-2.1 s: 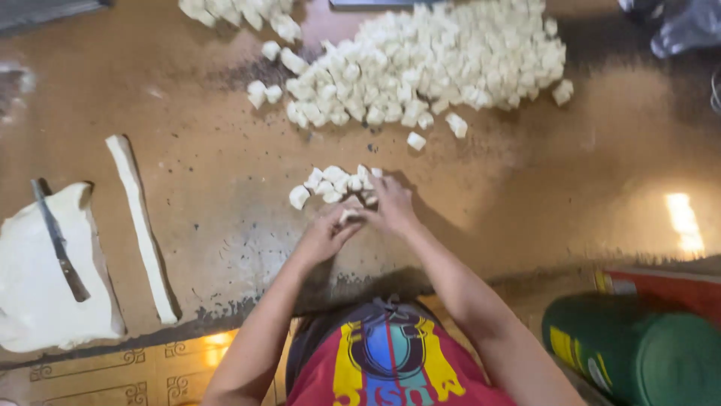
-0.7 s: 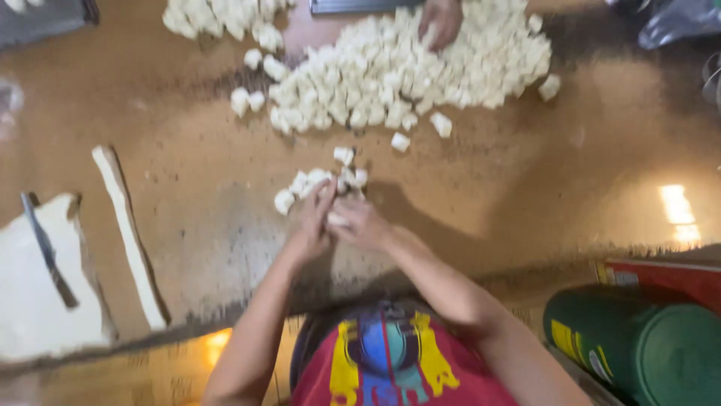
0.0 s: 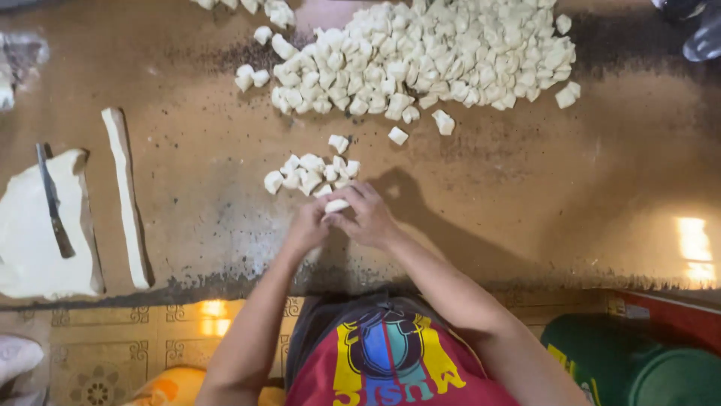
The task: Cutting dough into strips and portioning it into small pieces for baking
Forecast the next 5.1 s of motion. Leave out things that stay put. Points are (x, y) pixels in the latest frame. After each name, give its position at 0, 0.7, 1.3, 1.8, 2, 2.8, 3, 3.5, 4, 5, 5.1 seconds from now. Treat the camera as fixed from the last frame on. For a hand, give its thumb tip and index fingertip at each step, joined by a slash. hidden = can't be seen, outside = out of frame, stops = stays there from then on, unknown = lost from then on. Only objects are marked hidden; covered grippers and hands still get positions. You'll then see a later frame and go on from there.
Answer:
long strip of dough: (127, 197) (127, 197) (119, 172) (199, 202) (272, 209) (252, 242) (251, 232) (238, 235) (242, 227) (220, 218) (220, 221)
handful of small dough pieces: (312, 173) (306, 127) hidden hidden hidden hidden hidden hidden hidden hidden hidden
left hand: (340, 214)/(346, 201) (297, 146)/(293, 114) (119, 240)/(113, 223) (96, 228)/(90, 208) (139, 234)/(166, 225) (341, 239)/(337, 218) (338, 249)/(332, 250) (310, 227)/(315, 220) (310, 224)/(317, 202) (279, 207)/(280, 163) (278, 209)/(277, 160)
right hand: (332, 205)/(336, 199) (317, 142)/(309, 105) (97, 122)/(113, 113) (242, 165)/(261, 164) (322, 184)/(348, 187) (318, 250)/(322, 229) (325, 220)/(340, 222) (293, 219)/(301, 212) (302, 228)/(303, 220) (284, 201)/(291, 178) (270, 205)/(274, 193)

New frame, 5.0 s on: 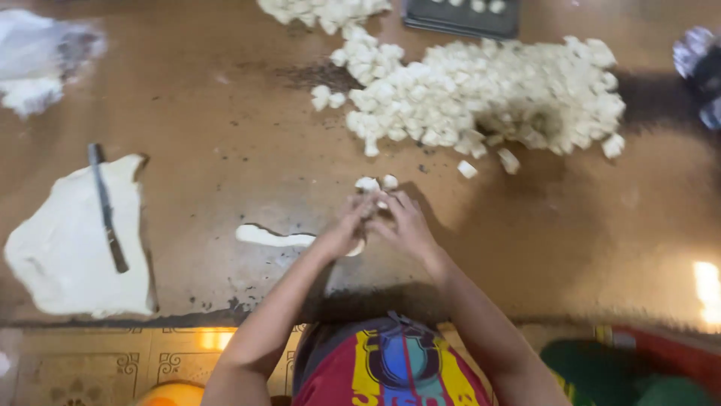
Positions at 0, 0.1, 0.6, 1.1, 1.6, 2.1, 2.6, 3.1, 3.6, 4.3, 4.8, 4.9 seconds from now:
long strip of dough: (300, 240) (301, 244) (296, 251) (322, 262) (293, 263) (272, 253) (347, 274) (364, 248) (357, 235) (368, 241) (380, 241) (384, 258)
left hand: (366, 235)/(378, 193) (367, 237)/(386, 192) (357, 252)/(361, 206) (383, 274)/(379, 270) (350, 253)/(351, 259) (323, 241)/(329, 231) (376, 283)/(390, 275) (374, 259)/(370, 256) (361, 237)/(368, 216) (354, 240)/(369, 196) (381, 250)/(377, 250) (385, 259)/(387, 261)
right hand: (371, 229)/(379, 207) (362, 233)/(368, 222) (367, 240)/(371, 215) (379, 245)/(388, 221) (349, 226)/(359, 223) (315, 237)/(313, 230) (379, 239)/(391, 225) (365, 242)/(378, 233) (356, 234)/(360, 223) (364, 244)/(364, 230) (374, 224)/(386, 227) (378, 223)/(392, 217)

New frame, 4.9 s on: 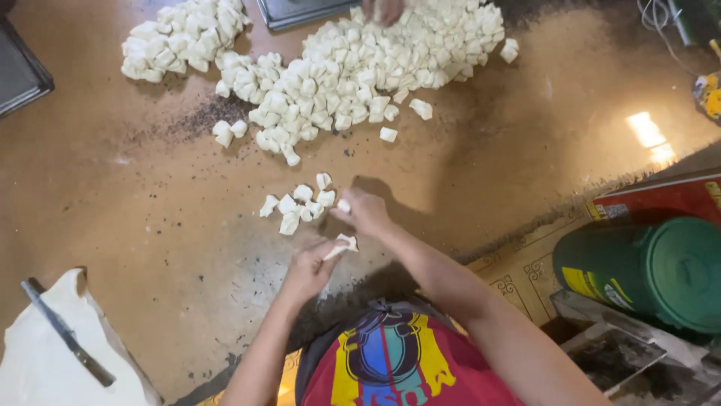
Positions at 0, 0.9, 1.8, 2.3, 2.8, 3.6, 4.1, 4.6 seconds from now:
long knife with dark handle: (66, 334) (66, 334) (66, 334) (66, 334) (66, 334) outside (24, 248) (341, 183)
flat sheet of dough: (65, 350) (65, 350) (65, 350) (65, 350) (65, 350) (76, 369) (50, 343) (243, 228)
long strip of dough: (340, 247) (328, 234) hidden hidden hidden hidden hidden hidden
handful of small dough pieces: (299, 203) (299, 203) (297, 173) hidden hidden hidden hidden hidden
left hand: (342, 248)/(344, 249) (329, 247)/(328, 208) (304, 187)/(280, 154) (332, 222)/(317, 213) (236, 261)/(215, 252) outside (10, 390)/outside (181, 289)/(170, 287)
right hand: (327, 218)/(338, 206) (321, 246)/(324, 239) (307, 195)/(293, 158) (336, 197)/(329, 187) (334, 221)/(329, 213) (21, 317)/(38, 303) (96, 279)/(106, 274) (350, 229)/(357, 227)

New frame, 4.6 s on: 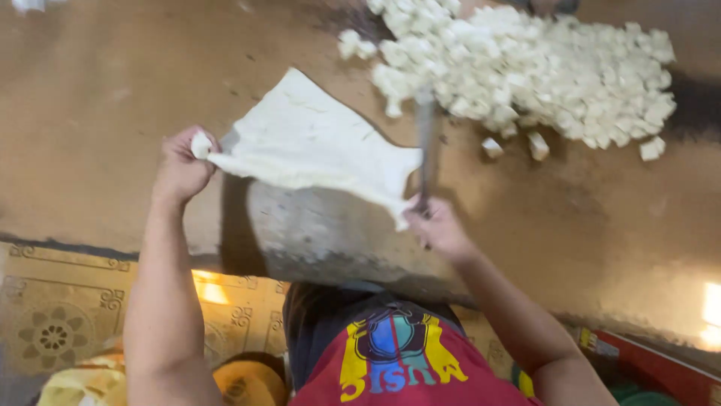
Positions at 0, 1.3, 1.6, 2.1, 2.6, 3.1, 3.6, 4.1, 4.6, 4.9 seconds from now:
long knife with dark handle: (426, 164) (354, 170) (351, 146) (354, 158) (343, 153) (501, 274) (297, 127) (436, 259) (306, 149) (311, 165)
flat sheet of dough: (310, 144) (318, 175) stops
left hand: (220, 163)/(213, 154) (291, 190)/(287, 185) (294, 191)/(292, 184) (295, 190)/(290, 182) (285, 188)/(269, 160) (428, 241)/(426, 228) (322, 235)/(320, 219) (327, 229)/(315, 213) (330, 247)/(323, 228) (328, 241)/(318, 221)
right hand: (406, 211)/(414, 213) (379, 198)/(378, 190) (366, 176)/(366, 174) (370, 184)/(365, 169) (379, 183)/(352, 155) (521, 308)/(511, 280) (329, 161)/(306, 132) (465, 287)/(439, 259) (341, 187)/(315, 154) (339, 194)/(314, 169)

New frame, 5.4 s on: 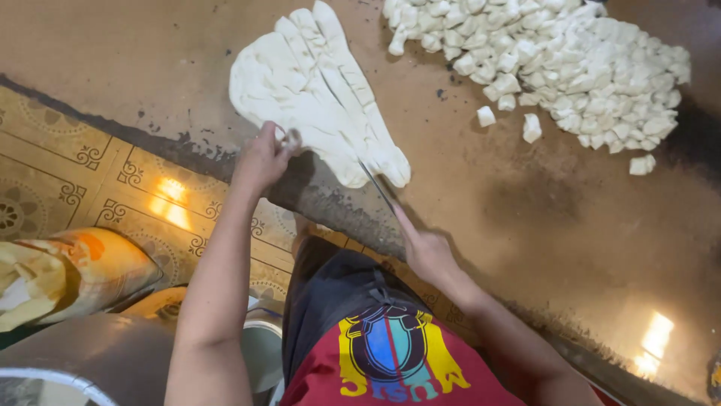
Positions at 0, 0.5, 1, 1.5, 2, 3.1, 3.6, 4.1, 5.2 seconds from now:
long knife with dark handle: (386, 201) (261, 54) (399, 240) (236, 40) (369, 224) (355, 229) (216, 65) (397, 208) (600, 248)
left hand: (294, 149)/(279, 141) (256, 78)/(248, 71) (251, 106)/(239, 101) (248, 91)/(237, 80) (247, 101)/(229, 95) (243, 115)/(219, 103) (238, 113)/(229, 110) (238, 115)/(229, 105) (469, 223)/(482, 188)
right hand: (406, 237)/(394, 204) (304, 104)/(275, 62) (416, 274)/(402, 244) (278, 95)/(253, 54) (396, 259)/(376, 224) (380, 258)/(360, 223) (253, 116)/(236, 90) (416, 245)/(411, 220) (475, 183)/(475, 185)

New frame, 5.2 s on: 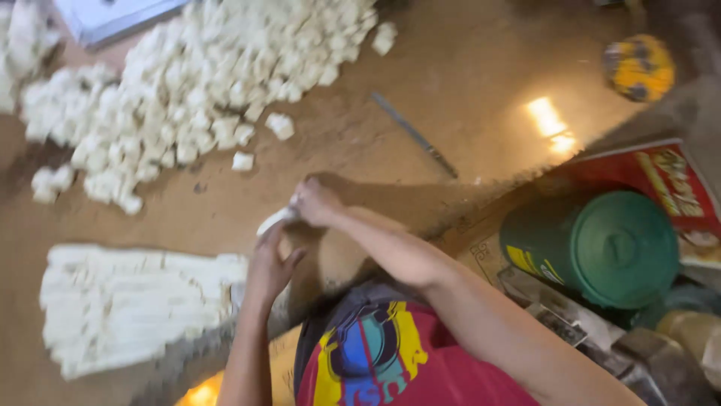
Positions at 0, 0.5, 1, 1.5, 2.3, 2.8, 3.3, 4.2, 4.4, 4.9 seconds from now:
short strip of dough: (277, 219) (280, 234) (308, 177) (321, 221) (292, 201) (304, 228) (334, 226) hidden hidden hidden
narrow strip of dough: hidden hidden hidden hidden (111, 352) (111, 352) (111, 352) (111, 352) (111, 352) (85, 387)
left hand: (305, 247)/(286, 214) (298, 221)/(296, 218) (309, 189)/(307, 172) (343, 223)/(352, 211) (298, 222)/(288, 180) (311, 231)/(311, 215) (334, 219)/(333, 224) (145, 273)/(136, 273) (77, 327)/(70, 341) outside
right hand: (291, 202)/(298, 198) (238, 263)/(254, 250) (308, 185)/(306, 171) (331, 184)/(338, 175) (302, 212)/(303, 181) (312, 203)/(314, 177) (315, 180)/(332, 174) (301, 206)/(293, 185) (304, 245)/(293, 231) (278, 248)/(262, 238)

